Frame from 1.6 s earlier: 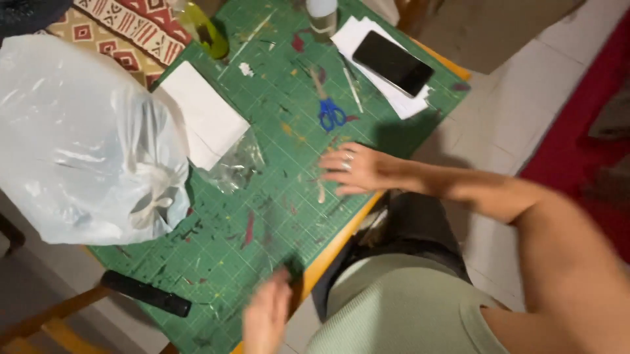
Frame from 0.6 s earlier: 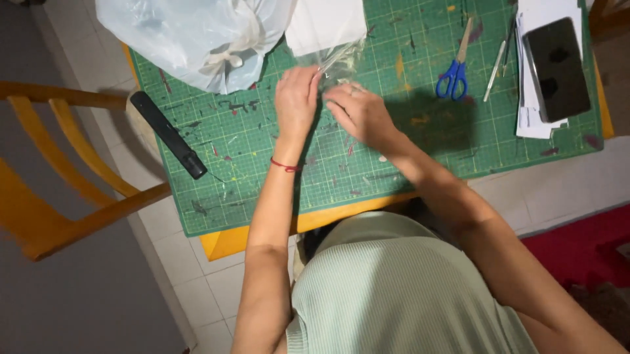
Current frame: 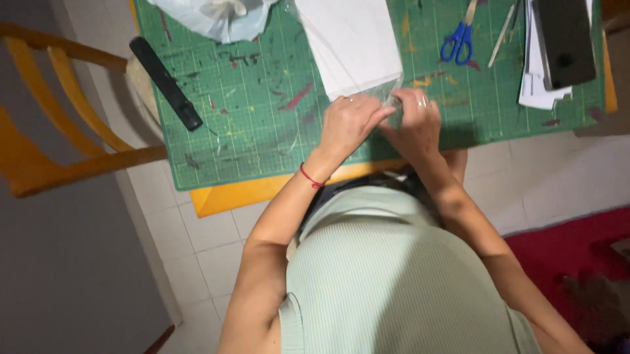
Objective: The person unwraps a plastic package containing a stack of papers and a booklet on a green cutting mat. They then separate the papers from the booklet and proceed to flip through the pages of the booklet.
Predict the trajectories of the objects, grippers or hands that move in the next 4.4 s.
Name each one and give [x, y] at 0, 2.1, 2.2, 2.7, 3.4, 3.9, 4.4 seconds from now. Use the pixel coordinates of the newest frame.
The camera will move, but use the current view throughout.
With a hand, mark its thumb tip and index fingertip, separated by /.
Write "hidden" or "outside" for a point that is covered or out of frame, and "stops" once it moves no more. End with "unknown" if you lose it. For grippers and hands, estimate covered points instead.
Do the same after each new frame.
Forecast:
clear plastic sleeve: [352, 49] [353, 66] [351, 58] [357, 65] [421, 88] [406, 109] [398, 97]
2026 calendar booklet: [349, 39] [349, 43] [349, 43] [353, 46] [342, 121] [332, 142] [327, 129]
folded ICONOS sheet: hidden hidden hidden hidden [395, 87] [393, 105] [385, 94]
left hand: [390, 111]/[375, 113] [325, 105]/[318, 101] [327, 105]/[318, 113] [343, 98]/[340, 114] [313, 58]/[302, 46] [313, 74]/[322, 72] [306, 75]/[314, 72]
right hand: [381, 108]/[393, 95] [361, 100]/[360, 60] [348, 111]/[353, 64] [359, 104]/[362, 62] [427, 93]/[420, 98] [434, 121]/[421, 123] [431, 115]/[419, 106]

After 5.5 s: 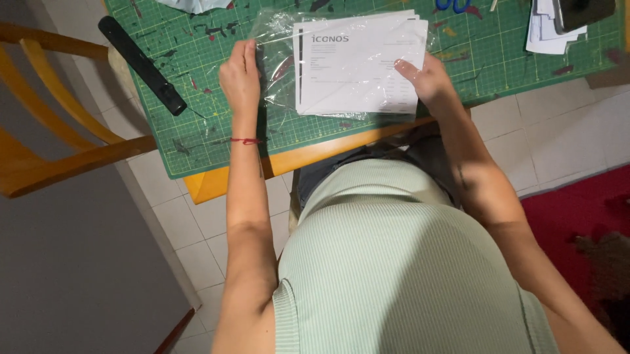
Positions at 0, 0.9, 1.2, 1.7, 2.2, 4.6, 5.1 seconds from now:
clear plastic sleeve: [340, 65] [342, 66] [275, 55] stops
2026 calendar booklet: [299, 69] [353, 69] stops
folded ICONOS sheet: [362, 65] [466, 62] [527, 58] [427, 76] [411, 89] [356, 63] [360, 71]
black smartphone: [585, 10] [585, 10] [585, 10] [585, 10] [585, 10] outside outside
left hand: [250, 44]/[255, 48] [275, 61]/[256, 36] [339, 79]/[337, 44] [381, 94]/[388, 82] [382, 85]/[386, 82] [316, 99]/[308, 78] [317, 102]/[309, 86]
right hand: [399, 62]/[395, 55] [524, 66]/[527, 60] [596, 84]/[598, 70] [406, 117]/[412, 93] [430, 101]/[451, 65] outside outside

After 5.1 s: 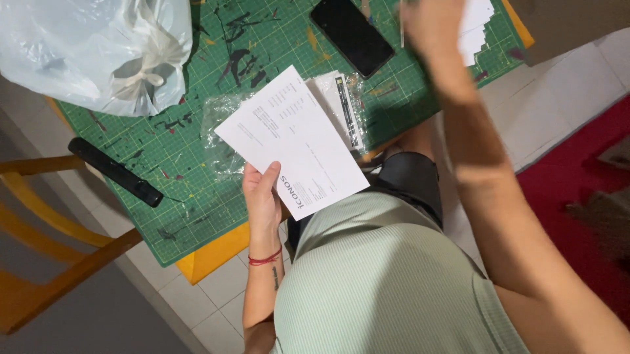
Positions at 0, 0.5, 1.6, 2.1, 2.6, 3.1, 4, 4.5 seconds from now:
folded ICONOS sheet: [292, 142] [299, 137] [287, 122] stops
stack of white paper slips: [474, 25] [444, 23] [456, 29] [351, 131] [312, 164] [301, 190] [313, 185] [333, 162]
left hand: [276, 162]/[266, 149] [272, 155]/[272, 150] [262, 141]/[226, 124] [306, 132]/[321, 98] [290, 132]/[345, 122] [297, 136]/[363, 130] [310, 148]/[323, 136] [344, 147]/[325, 125]
right hand: [380, 19]/outside outside/[474, 10] [468, 24]/[486, 25] [365, 126]/[363, 91] [346, 186]/[356, 163] [324, 105]/[314, 73] [334, 173]/[337, 143] [346, 145]/[354, 127]

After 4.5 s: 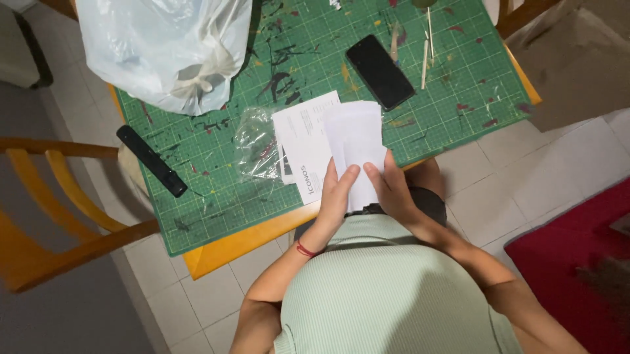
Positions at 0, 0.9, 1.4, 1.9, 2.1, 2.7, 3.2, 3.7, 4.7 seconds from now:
folded ICONOS sheet: [309, 146] [309, 146] [309, 146] [309, 146] [309, 146] [309, 146] [309, 146] [309, 146] [325, 105]
stack of white paper slips: [355, 149] [429, 107] [431, 92] [431, 92] [429, 97] [425, 102] [423, 98] [426, 104] [469, 122]
left hand: [359, 164]/[344, 146] [416, 112]/[419, 94] [413, 105]/[413, 78] [412, 110]/[414, 82] [408, 112]/[411, 86] [408, 120]/[405, 92] [403, 118]/[402, 93] [405, 135]/[403, 116] [293, 101]/[289, 105]
right hand: [362, 164]/[370, 151] [429, 111]/[427, 99] [424, 107]/[436, 87] [422, 109]/[435, 88] [420, 112]/[438, 90] [417, 118]/[432, 100] [416, 114]/[434, 97] [423, 127]/[429, 109] [464, 148]/[463, 121]

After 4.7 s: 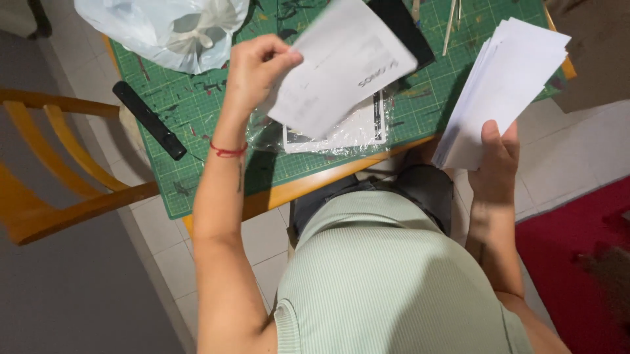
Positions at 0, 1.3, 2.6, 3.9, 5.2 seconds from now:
folded ICONOS sheet: [340, 67] [331, 92] [348, 122] [384, 76] [515, 31]
stack of white paper slips: [500, 93] [445, 99] [397, 105] [366, 101] hidden
left hand: [305, 60]/[299, 65] [326, 137]/[318, 138] [316, 135]/[317, 123] [355, 105]/[357, 93] [483, 45]/[478, 35]
right hand: [490, 123]/[491, 92] [444, 120]/[440, 111] [404, 121]/[387, 119] [367, 112]/[379, 90] [547, 51]/[540, 36]

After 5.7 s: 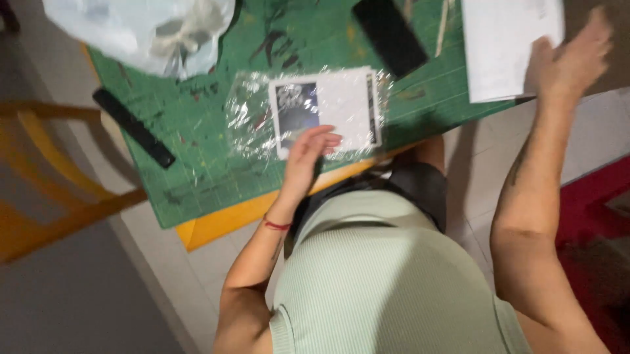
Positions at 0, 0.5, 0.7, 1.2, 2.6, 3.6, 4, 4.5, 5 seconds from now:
clear plastic sleeve: [309, 114] [309, 114] [313, 111] [313, 118] [335, 130] [325, 161] [331, 151] [309, 122] [272, 93]
2026 calendar booklet: [325, 112] [325, 112] [319, 111] [322, 115] [348, 130] [356, 161] [359, 153] [351, 134] [411, 108]
left hand: [324, 139]/[335, 130] [243, 137]/[226, 124] [258, 133]/[252, 122] [228, 133]/[231, 135] [248, 120]/[251, 120] [319, 125]/[318, 112] [281, 135]/[273, 120] [306, 164]/[305, 135] [250, 128]/[259, 106]
right hand: [541, 41]/[595, 12] [384, 97]/[383, 88] [379, 112]/[387, 102] [379, 110]/[381, 111] [377, 126]/[378, 109] [374, 162]/[374, 128] [392, 156]/[399, 124] [383, 134]/[386, 119] [454, 129]/[453, 108]

